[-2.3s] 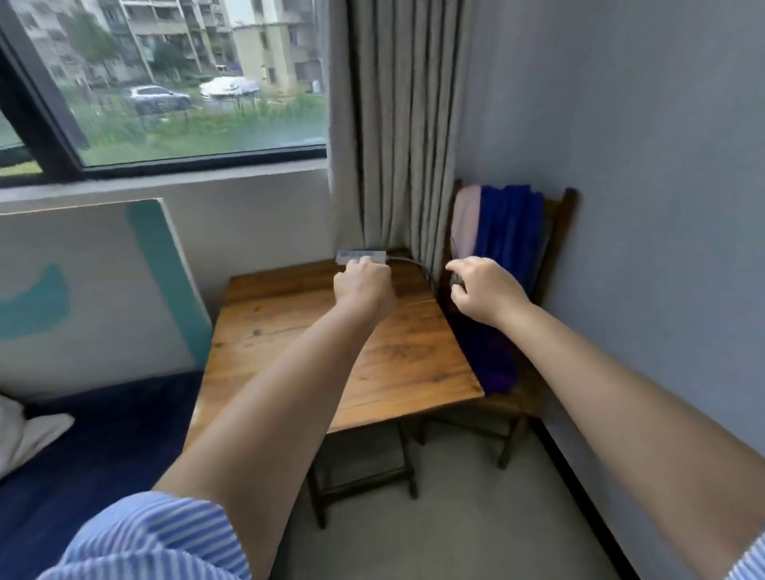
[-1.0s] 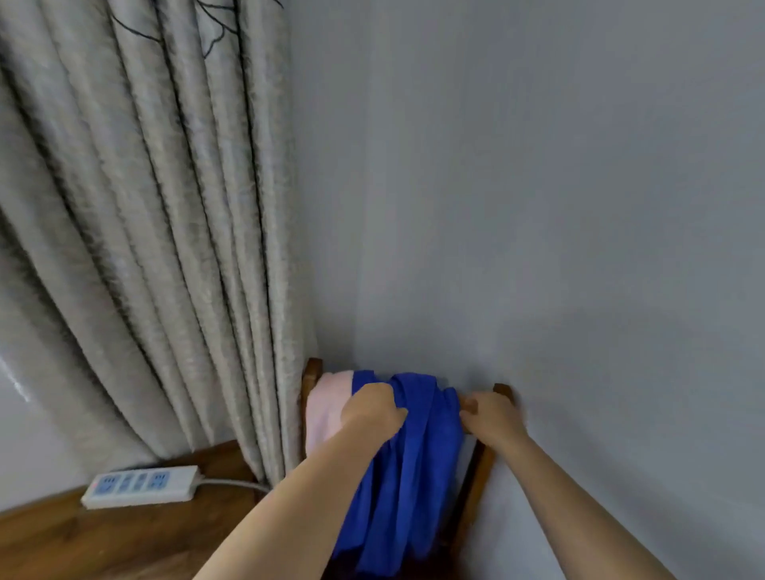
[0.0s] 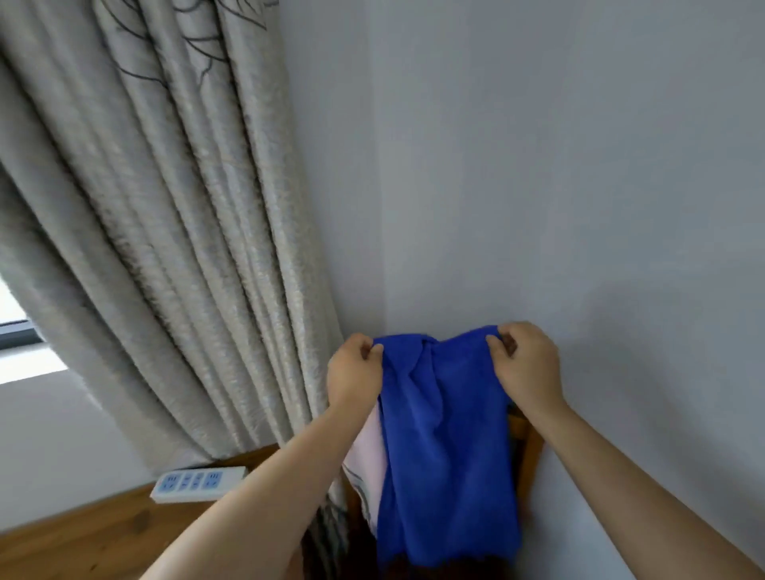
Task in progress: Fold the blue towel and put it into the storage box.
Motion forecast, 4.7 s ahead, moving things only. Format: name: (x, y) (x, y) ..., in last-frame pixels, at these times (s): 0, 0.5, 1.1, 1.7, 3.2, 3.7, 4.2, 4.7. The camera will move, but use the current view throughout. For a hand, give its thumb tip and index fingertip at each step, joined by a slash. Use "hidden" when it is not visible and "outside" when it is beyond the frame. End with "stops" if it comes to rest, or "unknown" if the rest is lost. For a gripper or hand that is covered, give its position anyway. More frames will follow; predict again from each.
blue towel: (446, 448) outside outside outside outside outside outside outside
left hand: (373, 344)/(379, 356) outside outside outside outside outside outside outside
right hand: (492, 336)/(494, 343) (164, 455)/(187, 453) outside outside outside outside outside outside

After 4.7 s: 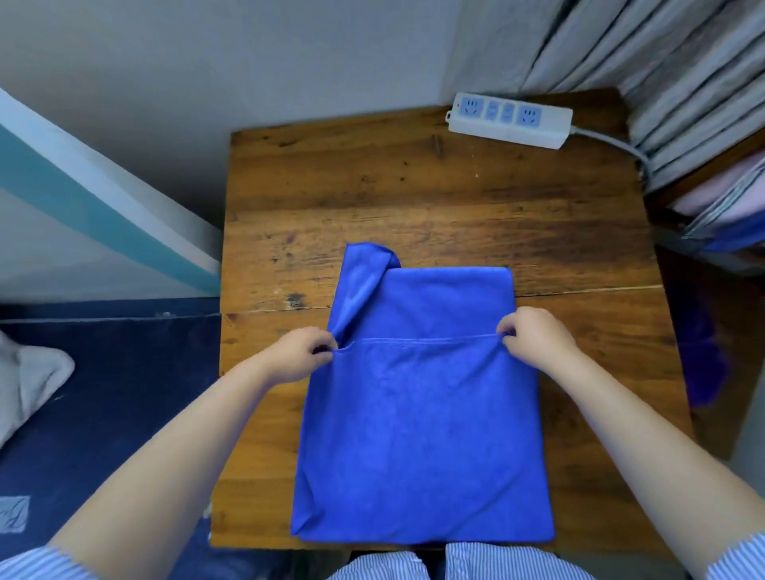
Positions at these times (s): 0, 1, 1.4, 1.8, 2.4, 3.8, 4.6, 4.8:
blue towel: (423, 407) (423, 382) (411, 384) (417, 404) (416, 391) (410, 224) (378, 186) (367, 91)
left hand: (327, 353)/(331, 361) (351, 262)/(350, 271) (305, 273)/(312, 265) (305, 336)/(310, 339) (288, 334)/(300, 337) outside outside/(18, 3) outside
right hand: (510, 333)/(495, 332) (504, 299)/(499, 301) (487, 338)/(484, 347) (479, 343)/(474, 355) (480, 315)/(472, 318) outside outside outside

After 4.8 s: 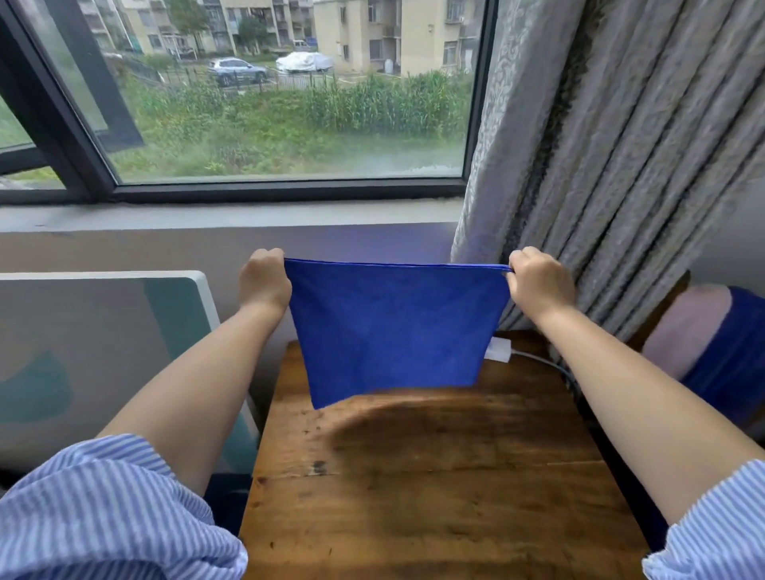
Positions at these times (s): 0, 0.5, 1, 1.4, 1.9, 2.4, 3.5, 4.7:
blue towel: (394, 328) (406, 428) (409, 502) (408, 512) (411, 539) (411, 539) (408, 553) outside
left hand: (262, 271)/(274, 269) (280, 473)/(297, 459) outside outside (370, 458)/(373, 441) (357, 421)/(353, 405) (316, 484)/(319, 483) outside
right hand: (520, 270)/(523, 271) (531, 487)/(525, 485) outside outside (416, 453)/(418, 443) (455, 421)/(457, 406) (520, 495)/(511, 488) outside

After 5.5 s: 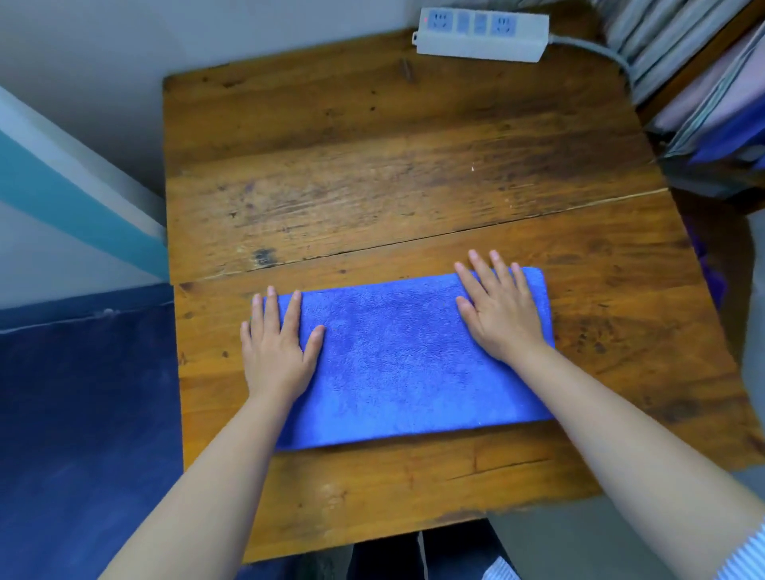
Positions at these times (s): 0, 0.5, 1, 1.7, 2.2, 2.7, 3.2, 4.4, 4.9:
blue towel: (409, 356) (409, 356) (409, 356) (455, 368) (523, 312) (558, 310) (524, 336) (512, 338) (515, 335)
left hand: (321, 325)/(291, 291) (317, 365)/(284, 327) (345, 390)/(324, 366) (506, 287)/(528, 247) (552, 161)/(563, 139) (498, 218)/(518, 210) (381, 365)/(413, 359) (481, 231)/(459, 245) (475, 242)/(476, 241)
right hand: (458, 299)/(461, 275) (504, 342)/(525, 309) (540, 406)/(584, 379) (543, 402)/(542, 394) (670, 236)/(654, 229) (666, 293)/(664, 275) (585, 435)/(580, 422) (564, 296)/(553, 293) (548, 317)/(556, 284)

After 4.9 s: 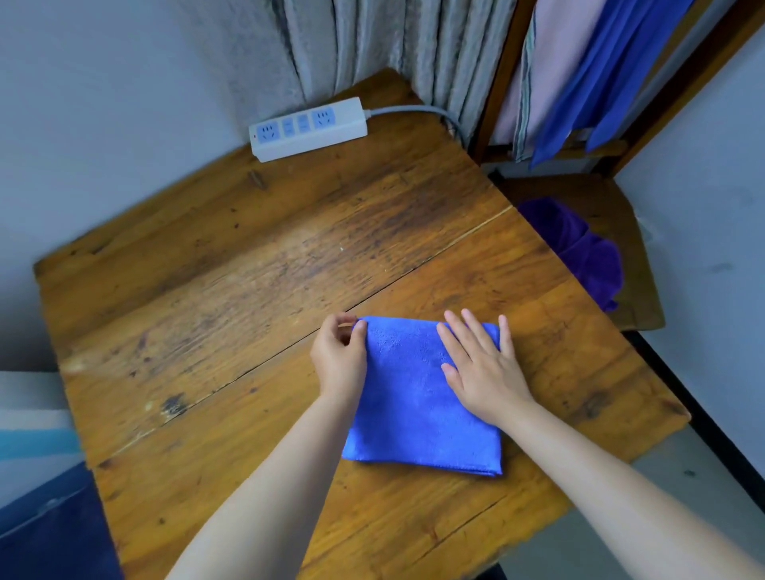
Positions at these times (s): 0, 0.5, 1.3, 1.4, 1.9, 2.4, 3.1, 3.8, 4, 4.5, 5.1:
blue towel: (421, 395) (425, 396) (421, 398) (421, 404) outside hidden hidden hidden hidden outside outside
left hand: (357, 320)/(357, 319) (384, 357)/(373, 327) (361, 444)/(347, 445) (361, 453)/(346, 452) outside unknown
right hand: (448, 363)/(447, 326) (441, 347)/(439, 311) (370, 346)/(357, 317) (369, 357)/(358, 329) outside unknown

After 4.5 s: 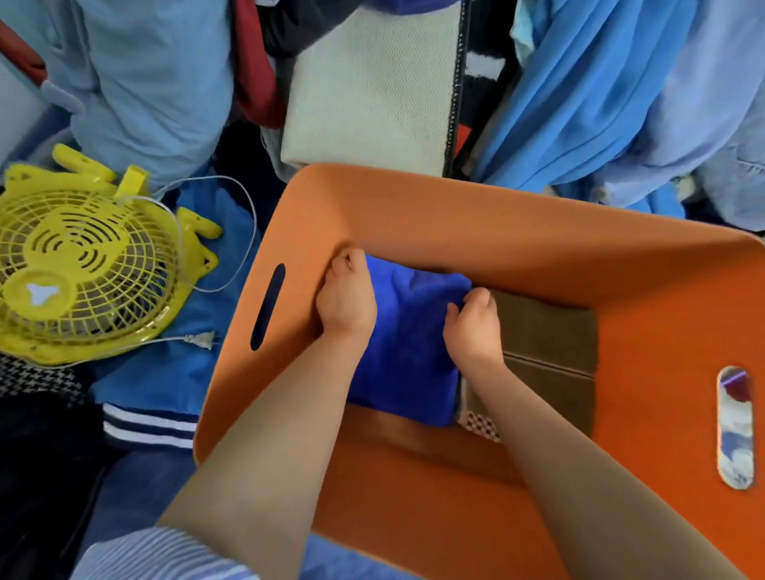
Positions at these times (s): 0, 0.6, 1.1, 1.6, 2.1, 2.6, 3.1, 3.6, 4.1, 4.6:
blue towel: (409, 341) (415, 358) (415, 358) (415, 358) (415, 358) hidden hidden hidden hidden hidden
left hand: (346, 280)/(344, 252) (392, 319)/(381, 277) (409, 322)/(410, 300) unknown
right hand: (456, 303)/(466, 300) (416, 339)/(428, 298) (529, 326)/(520, 290) unknown

